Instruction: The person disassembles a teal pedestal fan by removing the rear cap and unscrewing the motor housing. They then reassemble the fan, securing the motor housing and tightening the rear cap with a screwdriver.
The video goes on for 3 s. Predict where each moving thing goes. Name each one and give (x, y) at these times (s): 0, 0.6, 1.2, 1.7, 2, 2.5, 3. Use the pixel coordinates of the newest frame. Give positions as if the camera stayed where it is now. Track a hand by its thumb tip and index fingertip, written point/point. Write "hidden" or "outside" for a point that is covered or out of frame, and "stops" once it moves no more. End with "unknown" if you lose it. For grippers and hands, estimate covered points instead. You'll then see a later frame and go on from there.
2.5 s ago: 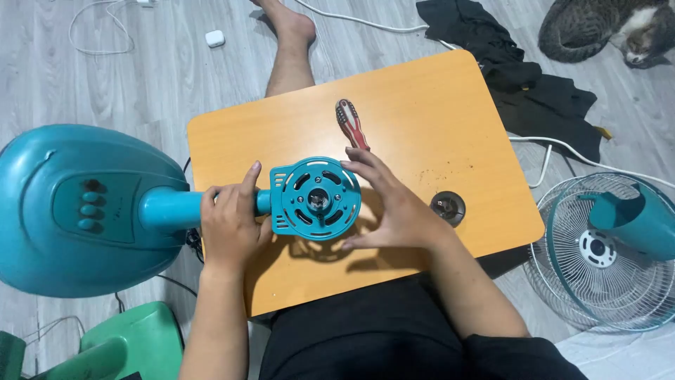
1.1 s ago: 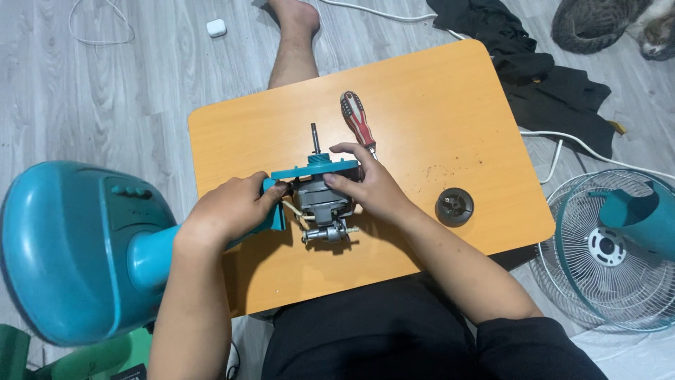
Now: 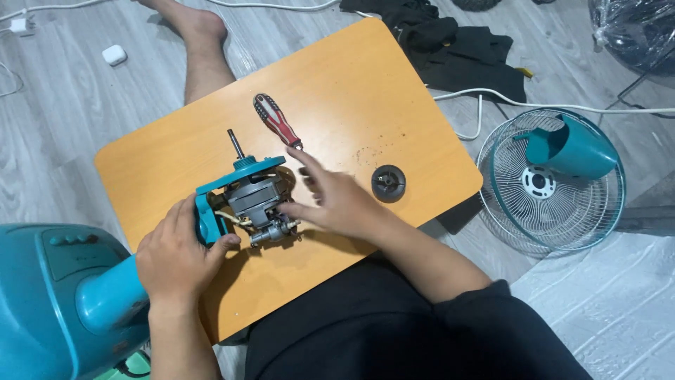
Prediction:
teal fan body with exposed motor: (114, 293) (117, 291) (126, 289) (121, 297) (106, 303) (97, 312) (93, 327)
teal plastic motor cover: (572, 149) (563, 145) (564, 148) (588, 144) (502, 206) (382, 294) (347, 272)
left hand: (245, 237)/(193, 196) (257, 244)/(195, 181) (256, 232)/(190, 179) (260, 243)/(190, 178) (252, 250)/(171, 185) (211, 261)/(178, 234) (199, 260)/(165, 238)
right hand: (280, 205)/(288, 146) (540, 160)/(561, 125) (539, 174)/(574, 127) (578, 158)/(611, 143) unknown

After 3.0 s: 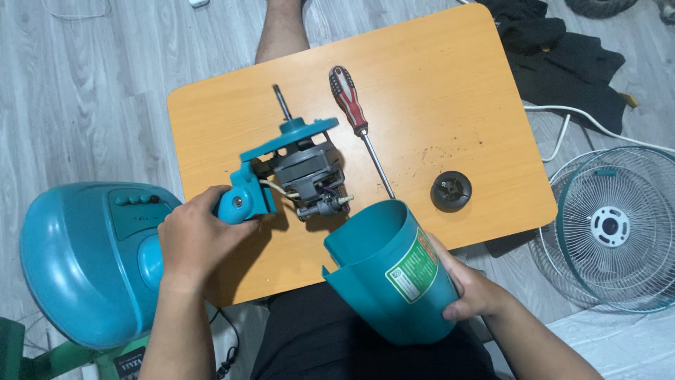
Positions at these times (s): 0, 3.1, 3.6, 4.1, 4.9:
teal fan body with exposed motor: (150, 259) hidden hidden outside (171, 135)
teal plastic motor cover: (392, 274) hidden outside outside (628, 18)
right hand: (449, 320)/(412, 232) outside outside outside (636, 55)/(585, 17)

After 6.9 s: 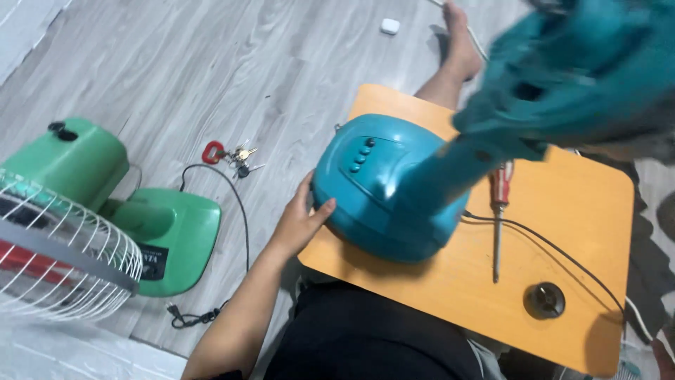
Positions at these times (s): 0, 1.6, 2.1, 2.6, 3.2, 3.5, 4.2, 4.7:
teal fan body with exposed motor: (443, 177) (468, 169) stops
left hand: (342, 201)/(318, 172) (277, 121)/(274, 122) (277, 120)/(275, 124) (282, 119)/(279, 112) (304, 122)/(299, 108) (322, 159)/(320, 153) (442, 253)/(454, 213) (444, 232)/(450, 180)

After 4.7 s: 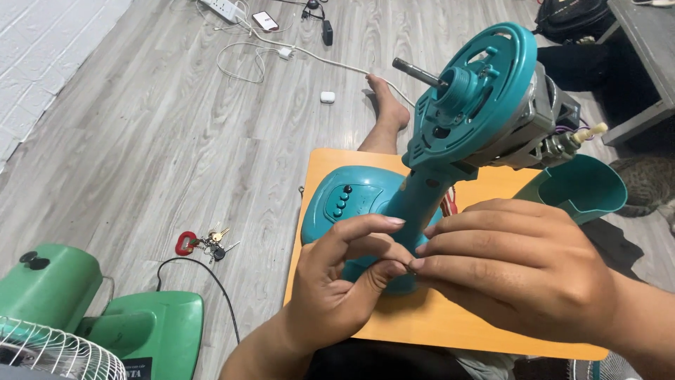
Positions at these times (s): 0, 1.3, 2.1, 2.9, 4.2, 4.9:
left hand: (403, 265)/(394, 223) (397, 196)/(380, 137) (428, 110)/(437, 90) (427, 124)/(436, 94) (441, 95)/(449, 54) (452, 71)/(447, 68)
right hand: (431, 284)/(421, 264) (471, 150)/(478, 129) (476, 72)/(479, 49) (473, 79)/(470, 67) unknown

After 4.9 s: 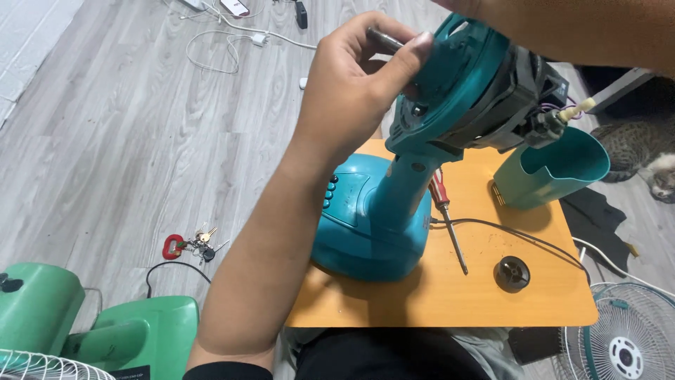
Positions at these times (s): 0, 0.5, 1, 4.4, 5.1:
left hand: (425, 52)/(419, 49) (407, 21)/(385, 26) (410, 57)/(408, 50) (375, 91)/(333, 20) (394, 74)/(400, 50)

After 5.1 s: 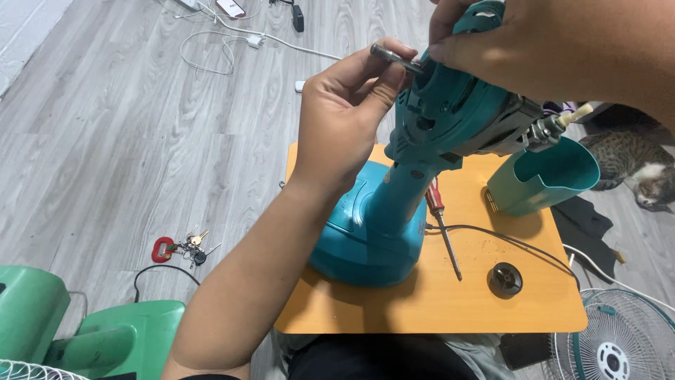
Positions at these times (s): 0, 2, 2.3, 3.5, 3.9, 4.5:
teal fan body with exposed motor: (404, 190) (392, 186) (404, 192) (419, 196) (424, 196) (428, 193)
left hand: (403, 76)/(410, 52) (399, 67)/(404, 47) (430, 95)/(436, 55) (427, 98)/(437, 95) (407, 83)/(402, 90) (408, 87)/(400, 84)

